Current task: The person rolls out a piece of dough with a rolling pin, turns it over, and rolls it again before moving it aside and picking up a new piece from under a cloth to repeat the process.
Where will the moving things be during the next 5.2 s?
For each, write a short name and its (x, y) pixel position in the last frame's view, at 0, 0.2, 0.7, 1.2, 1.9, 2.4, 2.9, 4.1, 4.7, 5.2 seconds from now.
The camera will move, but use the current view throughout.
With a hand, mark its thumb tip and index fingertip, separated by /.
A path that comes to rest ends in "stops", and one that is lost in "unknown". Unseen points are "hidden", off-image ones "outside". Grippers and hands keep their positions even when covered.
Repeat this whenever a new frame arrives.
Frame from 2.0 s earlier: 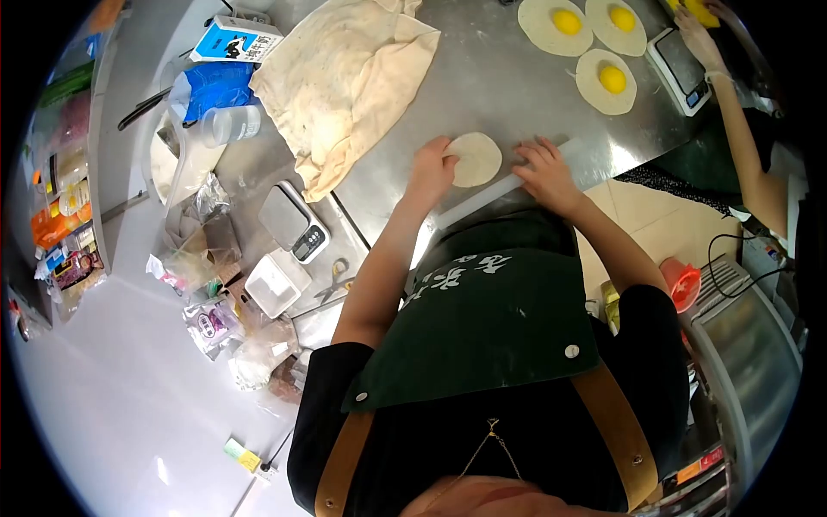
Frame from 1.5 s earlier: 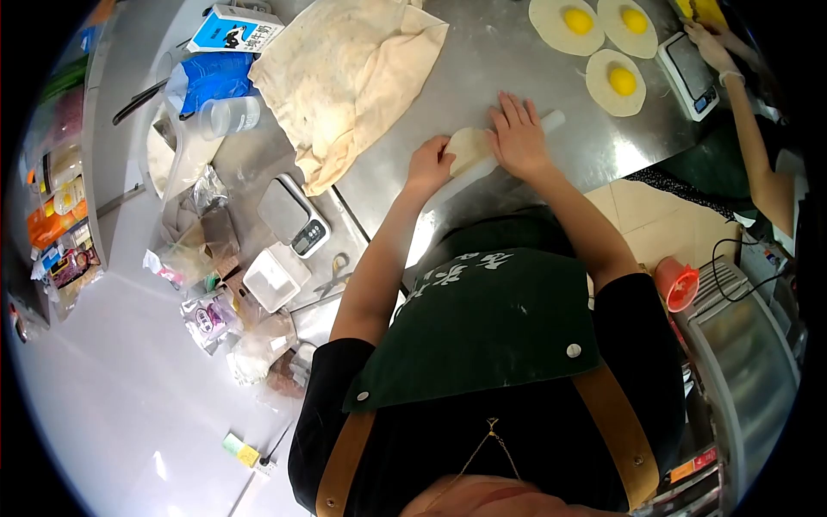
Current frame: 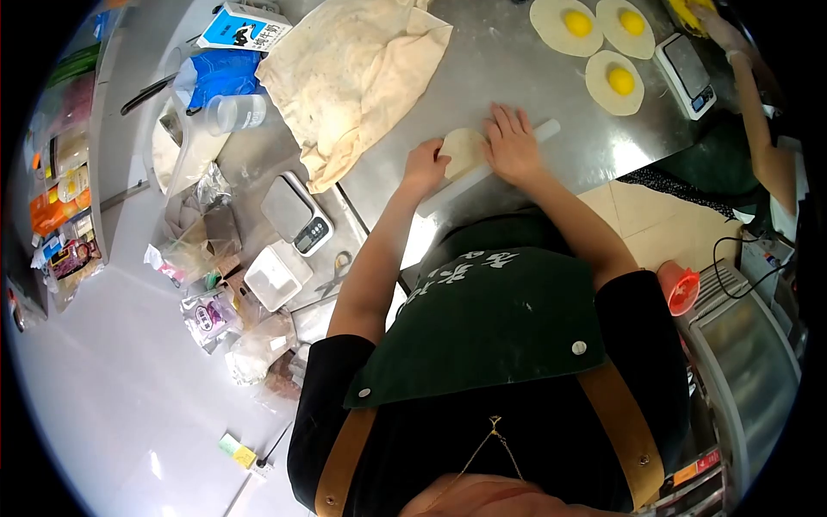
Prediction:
white rolling pin: (488, 169) (486, 165) (490, 173) (495, 167) (483, 158) (510, 189) (493, 165) (484, 167) (479, 168) (491, 174)
left hand: (447, 159)/(445, 149) (453, 148)/(451, 138) (459, 152)/(454, 141) (449, 162)/(444, 149) (458, 139)/(456, 132) (459, 153)/(455, 145) (453, 153)/(452, 145) (437, 157)/(434, 154) (446, 138)/(447, 133) (436, 160)/(433, 152)
right hand: (486, 145)/(488, 124) (486, 135)/(485, 109) (490, 161)/(490, 131) (510, 171)/(504, 151) (479, 124)/(484, 92) (534, 183)/(529, 171) (494, 142)/(501, 118) (502, 163)/(500, 144) (484, 140)/(488, 112) (516, 171)/(506, 154)

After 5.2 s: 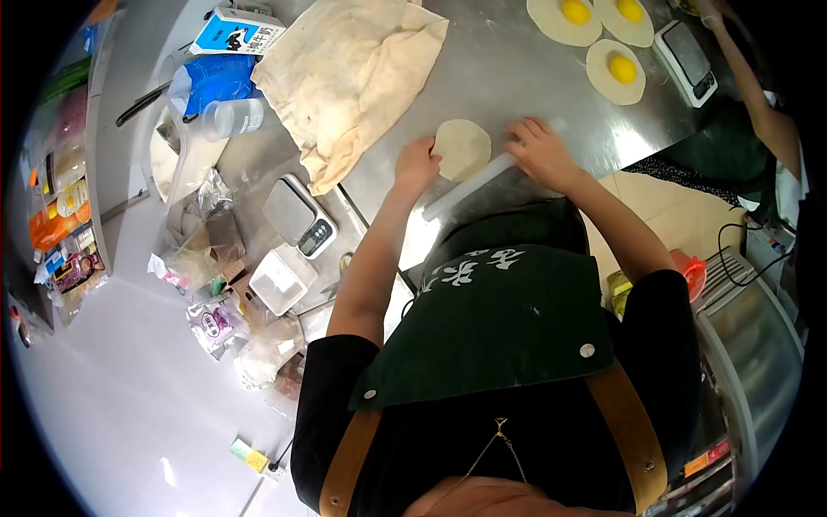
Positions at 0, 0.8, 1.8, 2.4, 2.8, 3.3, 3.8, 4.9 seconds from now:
white rolling pin: (495, 168) (492, 174) (491, 174) (489, 165) (481, 154) (488, 166) (487, 167) (494, 182)
left hand: (438, 156)/(434, 148) (452, 147)/(449, 138) (451, 148)/(452, 140) (444, 154)/(439, 141) (445, 136)/(447, 125) (452, 138)/(448, 129) (439, 155)/(436, 144) (457, 157)/(452, 146)
right hand: (519, 164)/(509, 147) (509, 170)/(502, 146) (494, 156)/(496, 127) (498, 151)/(499, 132) (482, 111)/(487, 86) (496, 148)/(497, 117) (505, 163)/(505, 144) (512, 179)/(508, 156)

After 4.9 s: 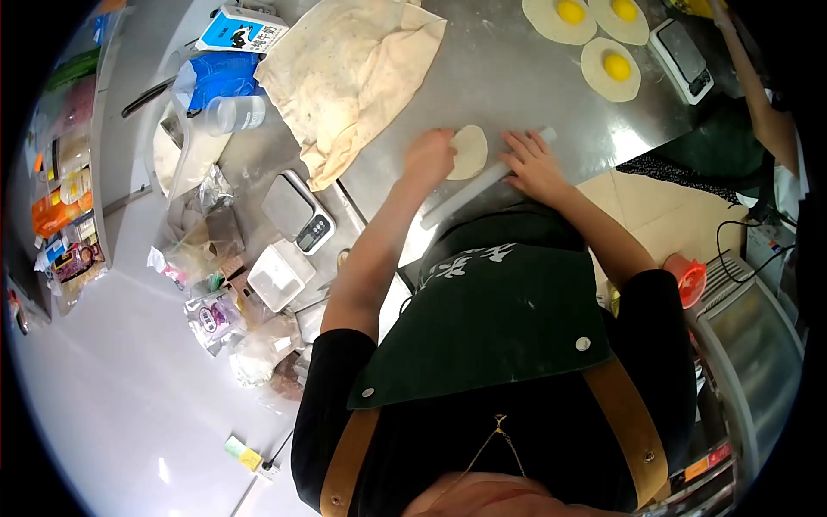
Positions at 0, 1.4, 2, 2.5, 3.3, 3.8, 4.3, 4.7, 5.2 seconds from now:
white rolling pin: (490, 177) (480, 170) (485, 162) (475, 155) (479, 154) (477, 155) (486, 161) (474, 158) (486, 165)
left hand: (453, 152)/(448, 142) (446, 145)/(446, 135) (440, 156)/(443, 140) (451, 137)/(452, 129) (440, 143)/(441, 136) (449, 133)/(451, 124) (431, 146)/(432, 136) (430, 136)/(434, 126) (442, 136)/(440, 127)
right hand: (508, 175)/(504, 152) (491, 155)/(489, 127) (499, 157)/(495, 136) (474, 119)/(474, 91) (486, 129)/(487, 110) (479, 126)/(481, 97) (510, 158)/(505, 141) (481, 128)/(479, 104) (499, 157)/(493, 132)

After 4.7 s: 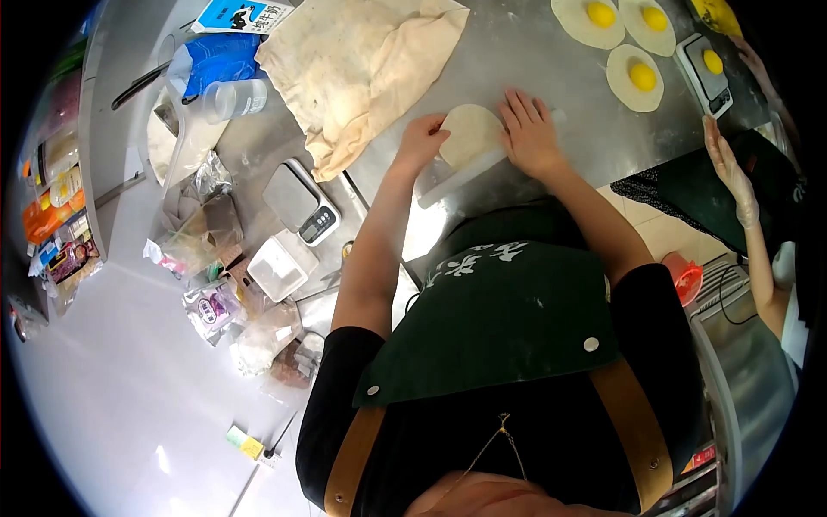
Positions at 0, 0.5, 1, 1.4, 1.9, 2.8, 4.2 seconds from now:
white rolling pin: (491, 159) (503, 167) (492, 162) (482, 161) (505, 188) (484, 146) (495, 169)
left hand: (447, 133)/(450, 122) (459, 134)/(457, 123) (440, 151)/(445, 136) (455, 135)/(455, 124) (464, 147)/(461, 139) (458, 129)/(460, 120) (463, 135)/(459, 125)
right hand: (500, 129)/(500, 103) (516, 159)/(512, 134) (511, 155)/(510, 134) (498, 128)/(502, 98) (533, 182)/(527, 164) (484, 103)/(489, 72) (508, 155)/(508, 127)

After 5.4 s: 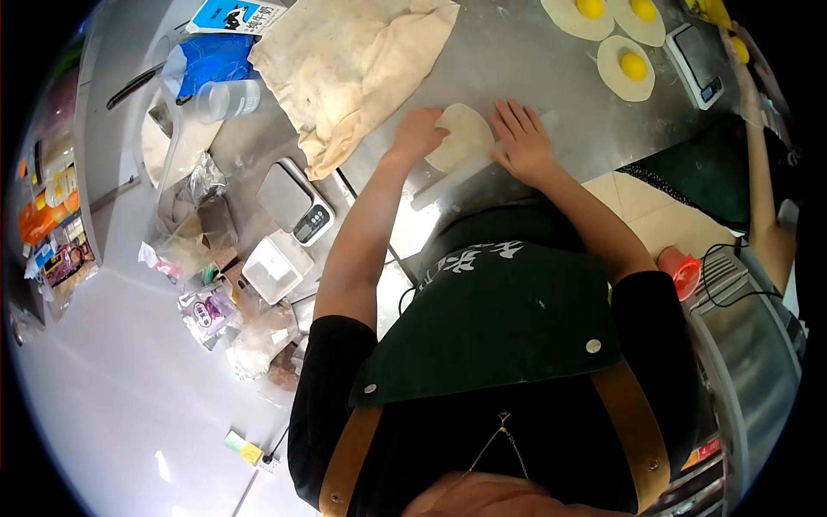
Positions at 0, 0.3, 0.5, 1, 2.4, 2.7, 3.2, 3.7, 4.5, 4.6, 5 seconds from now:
white rolling pin: (481, 162) (511, 174) (493, 159) (470, 140) (480, 156) (516, 178) (482, 152) (480, 155) (480, 157) (478, 155) (488, 167)
left hand: (444, 131)/(441, 124) (446, 141)/(446, 129) (438, 147)/(440, 131) (447, 129)/(448, 122) (446, 127)/(446, 120) (457, 142)/(455, 130) (436, 134)/(437, 119) (441, 126)/(442, 116) (430, 137)/(434, 125) (431, 131)/(434, 123) (435, 139)/(430, 130)
right hand: (496, 148)/(494, 120) (538, 168)/(534, 153) (518, 155)/(512, 136) (474, 103)/(476, 75) (490, 124)/(487, 96) (538, 176)/(534, 162) (485, 126)/(489, 103) (487, 132)/(487, 100) (481, 134)/(484, 111) (480, 128)/(481, 102) (503, 168)/(498, 146)

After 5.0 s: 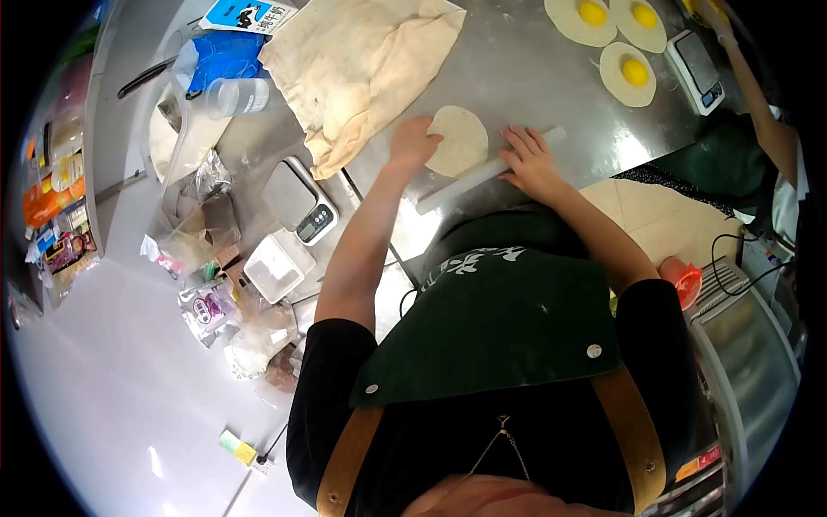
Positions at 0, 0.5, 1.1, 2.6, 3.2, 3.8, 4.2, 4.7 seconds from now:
white rolling pin: (492, 169) (497, 150) (483, 140) (525, 154) (525, 140) (528, 143) (533, 140) (506, 166)
large flat dough round: (454, 141) (462, 137) (458, 136) (558, 63) stops
beige cloth: (358, 67) (358, 67) (358, 67) (361, 49) (349, 35) (352, 41) stops
small flat dough round: hidden hidden hidden hidden (351, 105) (356, 106) (372, 113) (436, 143)
left hand: (440, 140)/(436, 132) (441, 148)/(435, 136) (434, 130)/(437, 127) (373, 113)/(350, 103) (299, 65)/(288, 67) (349, 113)/(340, 120) (366, 109)/(357, 113) (424, 144)/(416, 134)
right hand: (507, 170)/(502, 148) (512, 152)/(508, 134) (474, 101)/(482, 71) (548, 172)/(557, 158) (543, 162)/(554, 151) (544, 162)/(555, 150) (547, 161)/(557, 149) (535, 169)/(534, 154)

